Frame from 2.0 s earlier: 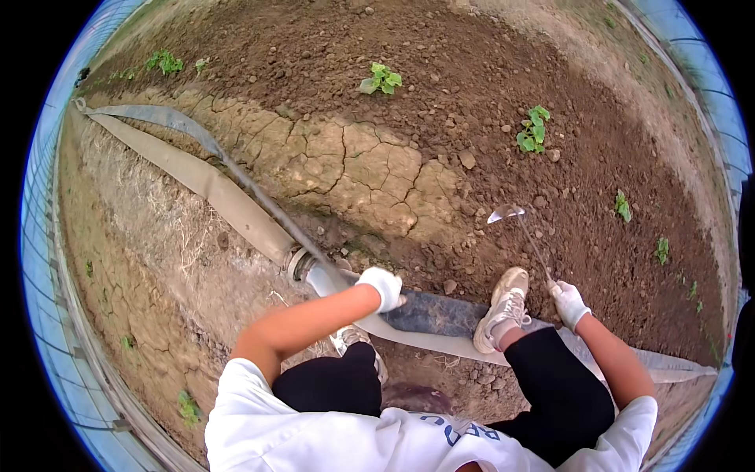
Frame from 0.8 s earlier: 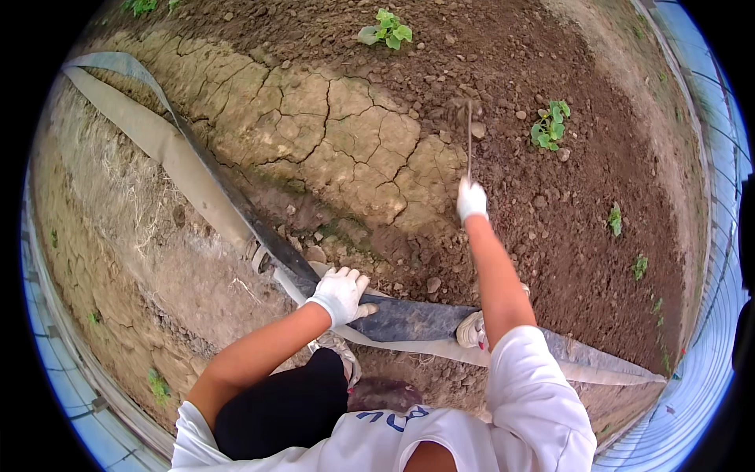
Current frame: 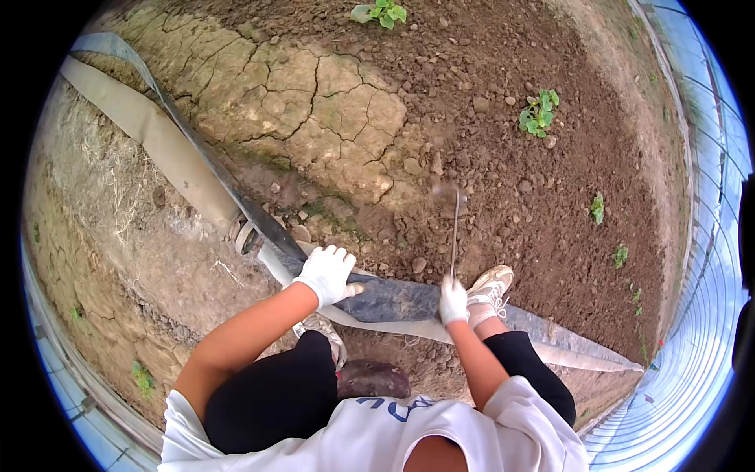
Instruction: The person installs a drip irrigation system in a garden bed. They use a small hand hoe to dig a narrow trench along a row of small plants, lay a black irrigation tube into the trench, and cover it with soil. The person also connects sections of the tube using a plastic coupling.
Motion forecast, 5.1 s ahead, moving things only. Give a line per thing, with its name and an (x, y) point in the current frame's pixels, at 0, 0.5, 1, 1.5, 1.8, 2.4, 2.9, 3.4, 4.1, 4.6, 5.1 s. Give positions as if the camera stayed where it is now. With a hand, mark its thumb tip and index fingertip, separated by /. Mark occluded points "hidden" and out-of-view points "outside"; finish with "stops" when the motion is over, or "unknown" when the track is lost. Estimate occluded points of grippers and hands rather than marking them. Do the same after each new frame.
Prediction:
small metal hand hoe: (455, 236) (436, 169) (446, 238) (496, 230) (470, 230) (460, 198) (470, 239) (433, 254) (466, 208) (437, 181) (420, 233)
right hand: (448, 271)/(449, 279) (433, 200)/(439, 209) (443, 273)/(445, 282) (472, 277)/(465, 287) (458, 265)/(451, 278) (448, 231)/(449, 241) (457, 266)/(447, 277) (424, 288)/(426, 295) (449, 260)/(442, 272) (430, 216)/(427, 227) (436, 267)/(442, 273)

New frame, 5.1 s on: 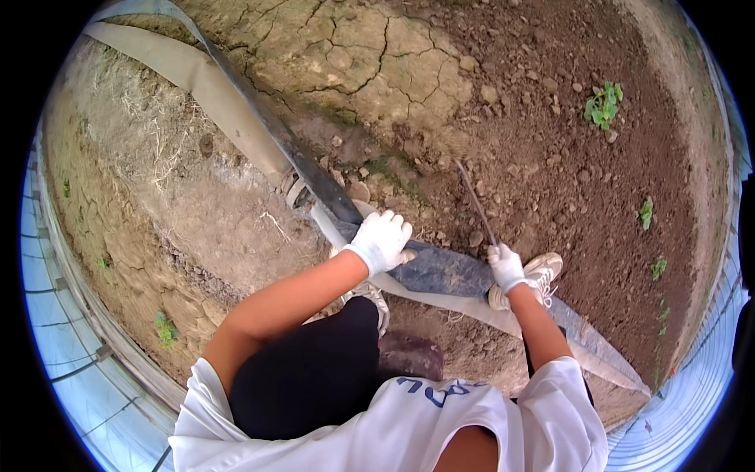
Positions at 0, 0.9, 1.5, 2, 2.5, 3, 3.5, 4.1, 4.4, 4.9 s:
small metal hand hoe: (478, 206) (508, 217) (470, 152) (364, 124) (520, 196) (505, 183) (508, 196) stops
flat black irrigation tube: (383, 251) (381, 265) (377, 260) (372, 255) (385, 254) (369, 244) (329, 265) (281, 219) stops
pale gray hose with ribbed coupling: (419, 297) (419, 297) (419, 297) (419, 297) (419, 297) (419, 297) (419, 297) (378, 254) (361, 252) (352, 249)
left hand: (409, 256)/(397, 234) (406, 272)/(393, 252) (400, 270)/(389, 247) (392, 268)/(374, 246) (406, 260)/(395, 237) (401, 248)/(383, 219) (358, 268)/(343, 256) (295, 185)/(291, 163) (290, 186)/(317, 147) (288, 191)/(318, 151)
right hand: (488, 245)/(492, 252) (527, 253)/(532, 255) (482, 193)/(488, 201) (400, 159)/(411, 164) (527, 237)/(531, 243) (500, 223)/(499, 232) (417, 220)/(425, 209) (337, 209)/(377, 181) (321, 219)/(356, 184) (320, 221)/(354, 176)

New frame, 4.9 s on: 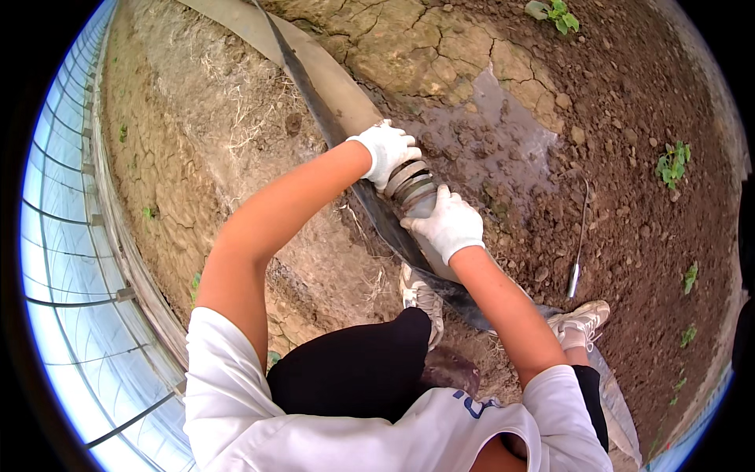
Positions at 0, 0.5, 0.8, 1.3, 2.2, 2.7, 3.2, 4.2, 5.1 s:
pale gray hose with ribbed coupling: (441, 262) (476, 265) (447, 259) (467, 266) (484, 234) (484, 234) (484, 234) (469, 249) (466, 249)
left hand: (379, 190)/(414, 157) (364, 195)/(402, 161) (372, 195)/(406, 163) (383, 199)/(424, 156) (383, 190)/(411, 158) (383, 182)/(414, 141) (395, 180)/(426, 152) (389, 181)/(416, 154) (388, 174)/(420, 146)
right hand: (407, 227)/(447, 190) (392, 237)/(427, 193) (415, 219)/(453, 192) (441, 214)/(484, 202) (380, 197)/(424, 156) (384, 195)/(423, 158) (391, 196)/(432, 161) (448, 207)/(487, 183) (439, 196)/(479, 166)

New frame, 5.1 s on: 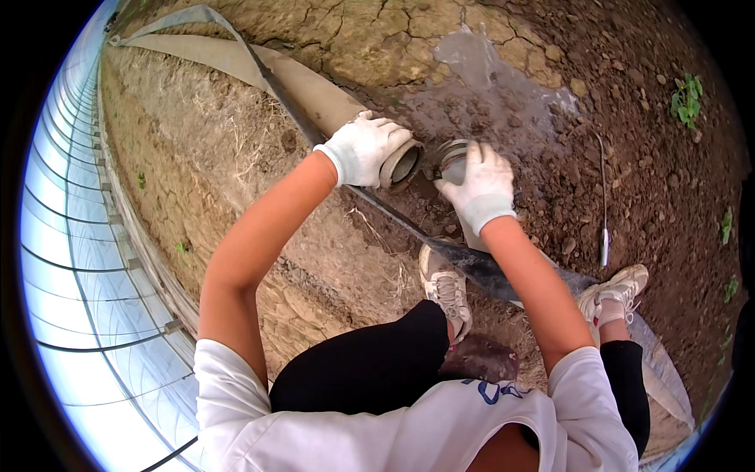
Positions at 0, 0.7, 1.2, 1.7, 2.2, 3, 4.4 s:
tan hose with socket coupling: (319, 98) (315, 96) (315, 98) (320, 98) (277, 95) (301, 95) (311, 98)
pale gray hose with ribbed coupling: (474, 234) (493, 212) (493, 212) (477, 225) (449, 227) (510, 216) (566, 270)
left hand: (381, 171)/(407, 137) (382, 167)/(420, 122) (385, 166)/(409, 127) (381, 168)/(403, 135) (356, 186)/(378, 152) (360, 172)/(378, 140) (375, 175)/(394, 139)
right hand: (439, 183)/(475, 142) (387, 157)/(423, 148) (408, 137)/(393, 151) (454, 177)/(494, 152) (438, 215)/(458, 182) (526, 211)/(540, 205) (570, 292)/(569, 289)

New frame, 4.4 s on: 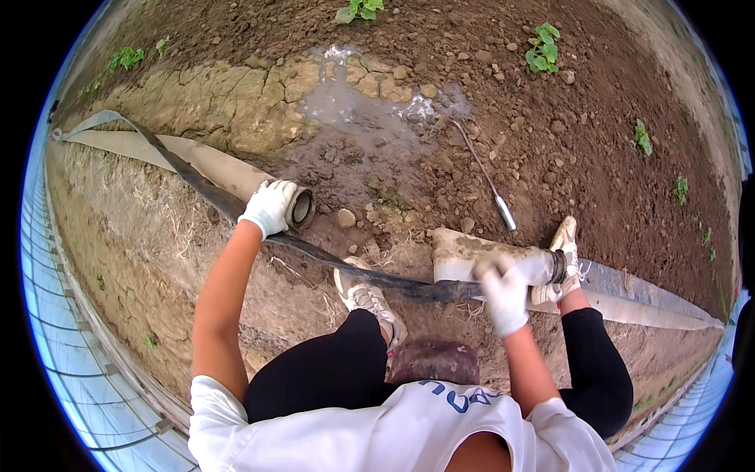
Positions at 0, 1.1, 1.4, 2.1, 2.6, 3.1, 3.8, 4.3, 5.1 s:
small metal hand hoe: (486, 176) (441, 48) (408, 76) (427, 103) (471, 59) (501, 76) (448, 119) (296, 53) (297, 73)
left hand: (284, 222)/(292, 188) (290, 215)/(297, 190) (290, 212)/(296, 191) (291, 210)/(299, 189) (291, 209)/(299, 185) (288, 209)/(296, 185) (286, 214)/(294, 189) (292, 210)/(301, 190) (295, 211)/(304, 187)
right hand: (479, 261)/(481, 259) (443, 88)/(450, 93) (411, 112)/(420, 117) (437, 144)/(444, 153) (472, 96)/(480, 105) (502, 110)/(504, 124) (456, 170)/(460, 182) (325, 78)/(337, 82) (326, 87)/(340, 91)

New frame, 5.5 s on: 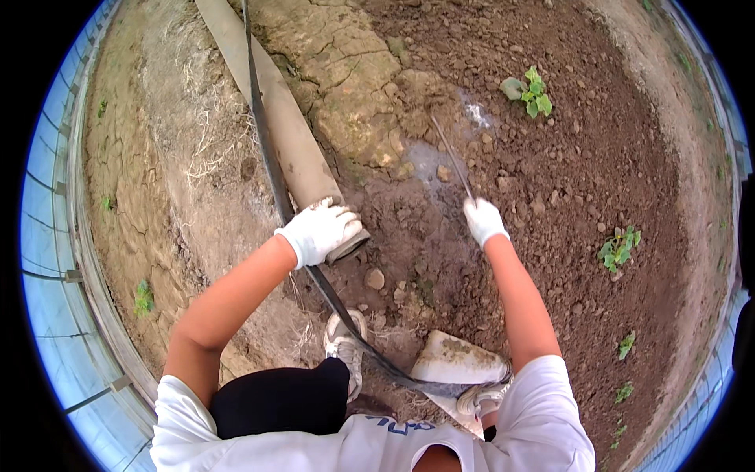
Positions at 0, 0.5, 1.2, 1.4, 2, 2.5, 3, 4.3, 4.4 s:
small metal hand hoe: (454, 162) (440, 116) (473, 153) (501, 191) (394, 117) (414, 111) (432, 195) (383, 162) (428, 193)
tan hose with socket coupling: (293, 144) (289, 143) (294, 144) (300, 142) (298, 139) (283, 144) (277, 150) stops
left hand: (331, 240)/(354, 224) (326, 243)/(350, 226) (331, 239)/(354, 224) (336, 236)/(358, 222) (327, 239)/(349, 224) (315, 242)/(339, 229) (302, 250)/(323, 238) (305, 244)/(326, 231) (309, 244)/(329, 231)
right hand: (465, 197)/(470, 205) (440, 156)/(438, 169) (481, 209)/(481, 217) (500, 230)/(501, 239) (402, 154)/(408, 168) (420, 161)/(426, 173) (441, 242)/(446, 250) (410, 197)/(418, 205) (459, 227)/(465, 230)

